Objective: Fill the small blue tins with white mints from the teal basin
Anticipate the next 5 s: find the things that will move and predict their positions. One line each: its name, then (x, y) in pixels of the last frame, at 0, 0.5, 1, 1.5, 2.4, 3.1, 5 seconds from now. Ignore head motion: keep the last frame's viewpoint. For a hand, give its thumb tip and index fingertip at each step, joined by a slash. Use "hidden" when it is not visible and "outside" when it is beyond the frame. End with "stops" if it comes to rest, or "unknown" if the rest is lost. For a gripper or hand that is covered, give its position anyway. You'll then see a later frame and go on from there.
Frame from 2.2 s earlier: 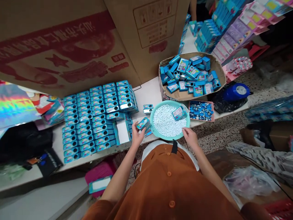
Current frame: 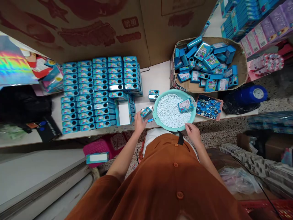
small blue tin: (146, 112) (149, 110) (155, 112) (144, 113) (145, 113) (146, 112) hidden
left hand: (147, 119)/(142, 110) (149, 114)/(147, 106) (153, 117)/(154, 110) (147, 115)/(142, 111) (148, 119)/(139, 112) (150, 128)/(140, 122) unknown

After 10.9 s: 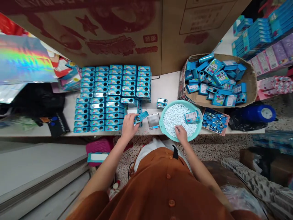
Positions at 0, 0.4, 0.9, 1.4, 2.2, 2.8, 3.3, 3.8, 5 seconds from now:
small blue tin: (141, 117) (131, 111) (129, 106) stops
small blue tin: (161, 105) (161, 105) (161, 105) (161, 105) (156, 110) (153, 120) (153, 120) (153, 120) (156, 119)
left hand: (140, 122)/(139, 115) (128, 115)/(130, 109) (129, 110)/(131, 102) (149, 114)/(150, 104) (152, 113)/(154, 106) (150, 125)/(150, 118) (147, 141)/(147, 137) (142, 141)/(143, 140) (158, 123)/(157, 117)
right hand: (176, 128)/(174, 127) (176, 129)/(175, 128) (177, 130)/(175, 129) (178, 130)/(176, 130) (178, 135)/(176, 134) (176, 135)/(174, 135) (177, 138)/(175, 137) (177, 138)/(175, 137) (182, 133)/(180, 132)

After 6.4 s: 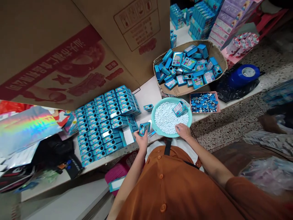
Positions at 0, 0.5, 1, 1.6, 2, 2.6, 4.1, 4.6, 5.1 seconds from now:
left hand: (146, 131)/(140, 131) (147, 129)/(143, 127) (148, 130)/(141, 124) (147, 136)/(139, 130) (147, 133)/(139, 127) (144, 129)/(140, 124) (145, 132)/(141, 131) (147, 129)/(143, 128) (147, 129)/(143, 128)

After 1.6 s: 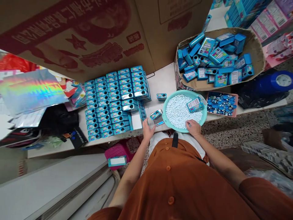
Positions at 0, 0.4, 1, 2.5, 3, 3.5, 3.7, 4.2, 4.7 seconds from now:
left hand: (155, 125)/(148, 117) (156, 122)/(149, 115) (158, 118)/(155, 112) (155, 121)/(150, 119) (157, 118)/(153, 116) (156, 118)/(152, 116) (157, 117)/(153, 115) (154, 129)/(149, 124) (152, 136)/(149, 134)

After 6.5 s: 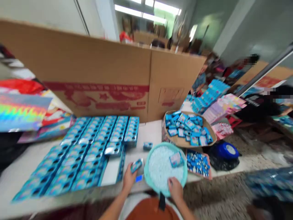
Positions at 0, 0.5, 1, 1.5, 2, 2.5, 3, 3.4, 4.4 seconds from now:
small blue tin: (136, 166) (144, 165) (145, 168) (134, 170) (137, 168) (138, 168) (138, 168) (137, 169) (147, 172)
left hand: (138, 170)/(137, 165) (142, 173)/(144, 163) (145, 173)/(144, 165) (137, 173)/(132, 168) (138, 179)/(131, 167) (127, 209)/(122, 199) (122, 211)/(119, 204) (137, 181)/(133, 167) (147, 176)/(149, 167)

